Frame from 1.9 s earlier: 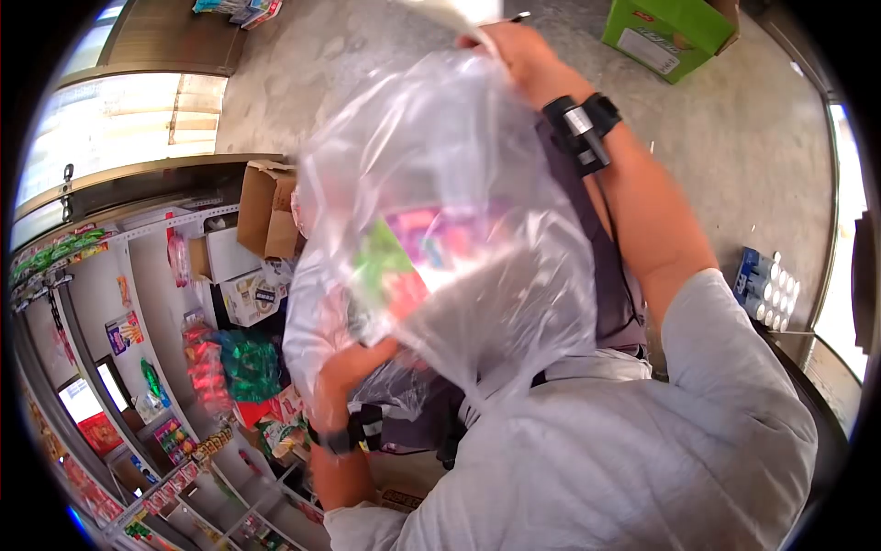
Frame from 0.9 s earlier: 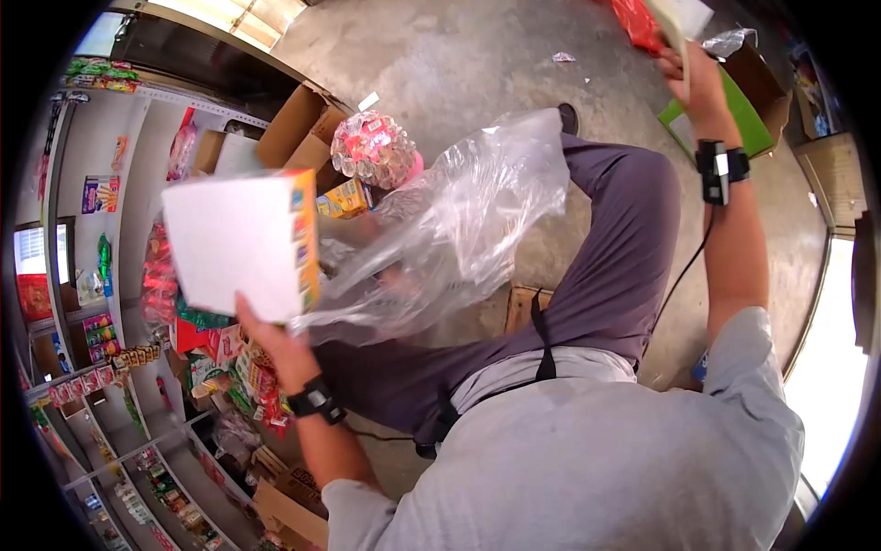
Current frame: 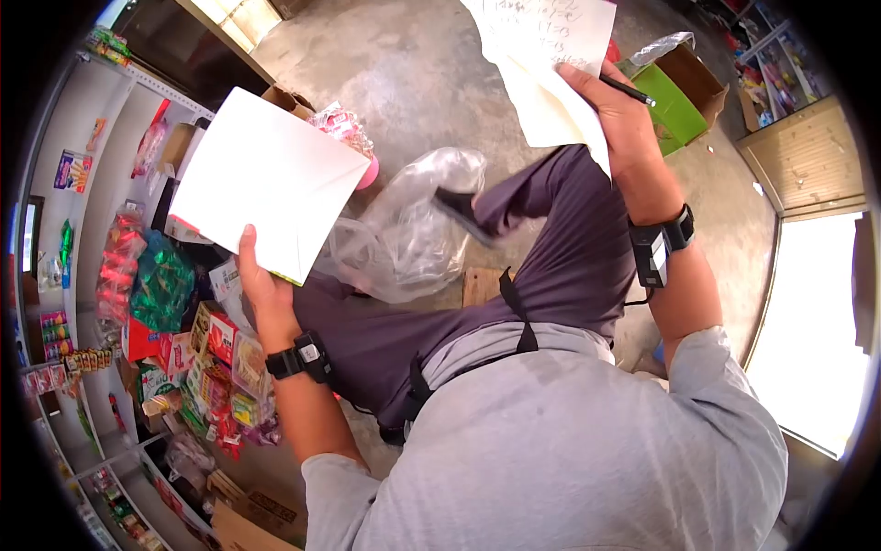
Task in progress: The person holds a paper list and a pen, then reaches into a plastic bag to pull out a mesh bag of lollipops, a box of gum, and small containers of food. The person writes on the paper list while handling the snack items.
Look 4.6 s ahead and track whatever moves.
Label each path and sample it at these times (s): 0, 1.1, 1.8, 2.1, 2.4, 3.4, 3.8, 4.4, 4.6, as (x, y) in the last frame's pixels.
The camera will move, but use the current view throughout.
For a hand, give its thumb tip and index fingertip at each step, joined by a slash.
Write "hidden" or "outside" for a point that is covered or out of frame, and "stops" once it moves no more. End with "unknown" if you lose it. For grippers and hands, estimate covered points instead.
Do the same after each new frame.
blue and green candy box: (268, 183) (428, 187) (438, 96) stops
paper sheet with long handwritten list: (551, 48) (544, 46) (499, 67) (386, 143) (361, 192) (445, 188) (438, 194) stops
paper sheet with short handwritten list: (548, 113) (529, 74) (452, 76) (334, 129) (303, 145) (392, 186) (384, 188) stops
black pen: (622, 88) (586, 65) (541, 64) (417, 136) (405, 165) (487, 170) stops
left hand: (249, 228)/(256, 212) (422, 181)/(427, 134) (428, 191)/(420, 191) (385, 227)/(385, 209) (325, 242)/(335, 218) (406, 199)/(410, 197) (398, 198)/(405, 193) stops
right hand: (569, 65)/(556, 51) (547, 53)/(542, 50) (509, 55)/(503, 53) (396, 124)/(395, 117) (376, 160)/(377, 154) (454, 170)/(452, 165) (447, 169)/(451, 170) stops

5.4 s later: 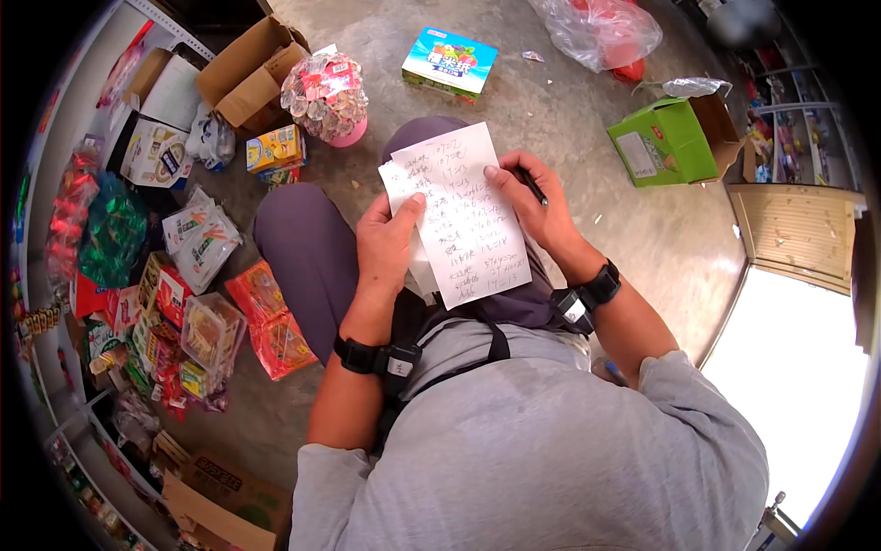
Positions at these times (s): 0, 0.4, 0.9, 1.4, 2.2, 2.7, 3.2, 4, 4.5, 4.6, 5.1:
paper sheet with long handwritten list: (463, 214) (463, 215) (464, 211) (463, 209) (457, 197) stops
black pen: (531, 186) (527, 182) (530, 184) (529, 185) (525, 174) (522, 168) stops
left hand: (418, 196)/(421, 188) (420, 198)/(422, 188) (411, 202)/(421, 191) (418, 214)/(427, 200) stops
right hand: (490, 175)/(493, 179) (488, 173)/(491, 175) (492, 170)/(494, 175) (493, 168)/(493, 173) (490, 156)/(490, 159) (487, 150)/(487, 153) stops

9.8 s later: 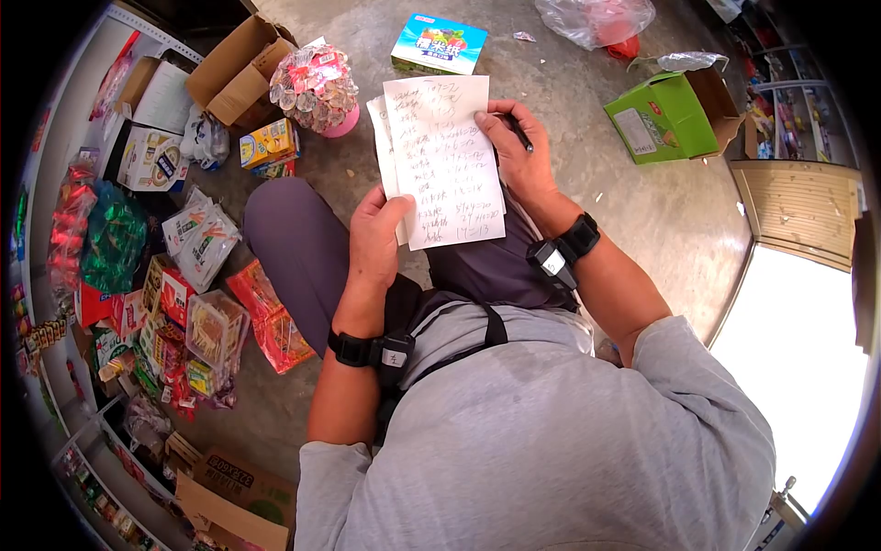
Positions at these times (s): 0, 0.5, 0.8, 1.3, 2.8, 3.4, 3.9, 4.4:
paper sheet with long handwritten list: (443, 163) (447, 162) (487, 134) (484, 139) (470, 161) (405, 104) (397, 101) (399, 99)
paper sheet with short handwritten list: (384, 152) (382, 150) (411, 170) (410, 170) (381, 165) (432, 191) (414, 186) (416, 183)
black pen: (518, 131) (521, 128) (554, 111) (552, 115) (529, 128) (557, 157) (500, 182) (506, 161)
left hand: (405, 196)/(413, 180) (385, 179)/(408, 176) (387, 180)/(406, 174) (390, 186)/(407, 176) (351, 182)/(358, 174) (410, 185)/(400, 175) (418, 203)/(408, 183) (415, 199)/(408, 183)
right hand: (480, 116)/(478, 113) (488, 113)/(485, 113) (524, 94)/(519, 94) (521, 99)/(517, 99) (497, 112)/(495, 112) (520, 121)/(508, 96) (459, 172)/(446, 155) (466, 172)/(462, 158)

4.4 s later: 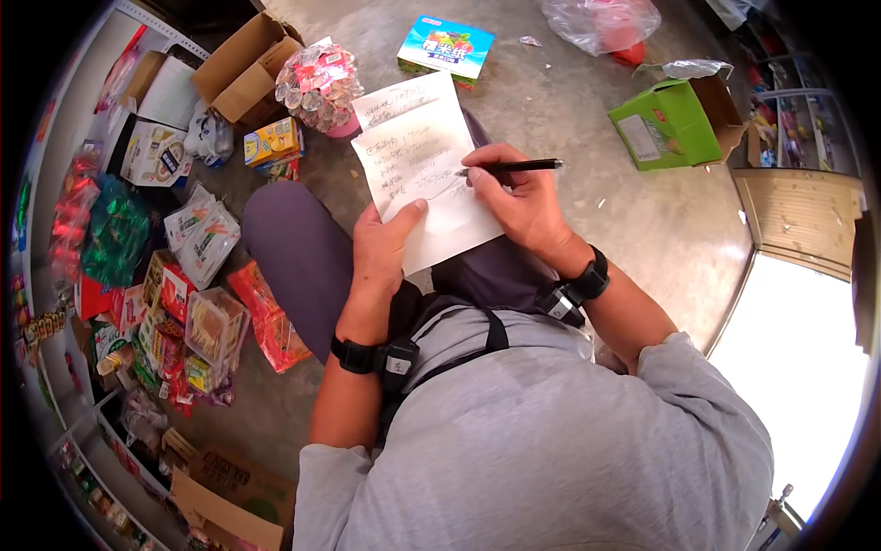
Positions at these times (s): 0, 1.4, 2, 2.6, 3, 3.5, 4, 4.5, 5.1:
black pen: (512, 167) (498, 178) (498, 178) (495, 178) (506, 168) (491, 164) (490, 158) (524, 147) (505, 146)
right hand: (472, 177)/(468, 162) (464, 188)/(465, 177) (463, 189)/(464, 178) (464, 188)/(466, 176) (467, 176)/(469, 163) (459, 176)/(459, 164) (459, 170)/(460, 159) (494, 131)/(494, 110) (470, 148)/(464, 142)

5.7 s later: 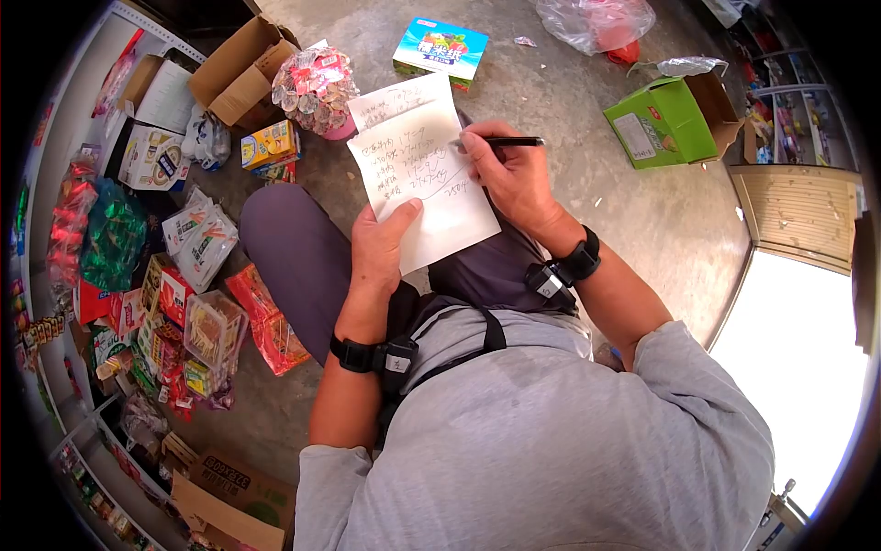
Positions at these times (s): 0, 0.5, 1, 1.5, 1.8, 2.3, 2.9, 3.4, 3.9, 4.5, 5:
paper sheet with long handwritten list: (401, 101) (402, 99) (402, 98) (403, 99) (405, 98) (471, 124) (446, 129) (453, 164) (427, 179) (429, 171) (434, 163)
paper sheet with short handwritten list: (423, 185) (424, 184) (422, 184) (422, 183) (423, 182) (353, 174) (369, 185) (386, 189) (366, 184) (364, 176) (370, 159)
black pen: (500, 141) (506, 130) (495, 128) (496, 129) (496, 129) (548, 112) (537, 127) (521, 146) (491, 158) (494, 150) (499, 147)
left hand: (417, 202)/(412, 187) (416, 201)/(411, 185) (414, 200)/(413, 183) (413, 199)/(412, 183) (414, 198)/(413, 181) (351, 195)/(343, 174) (372, 194)/(376, 181) (393, 193)/(404, 181) (409, 200)/(407, 186) (403, 190)/(407, 181) (408, 196)/(411, 183)
right hand: (466, 142)/(465, 141) (474, 123)/(479, 108) (461, 123)/(465, 117) unknown

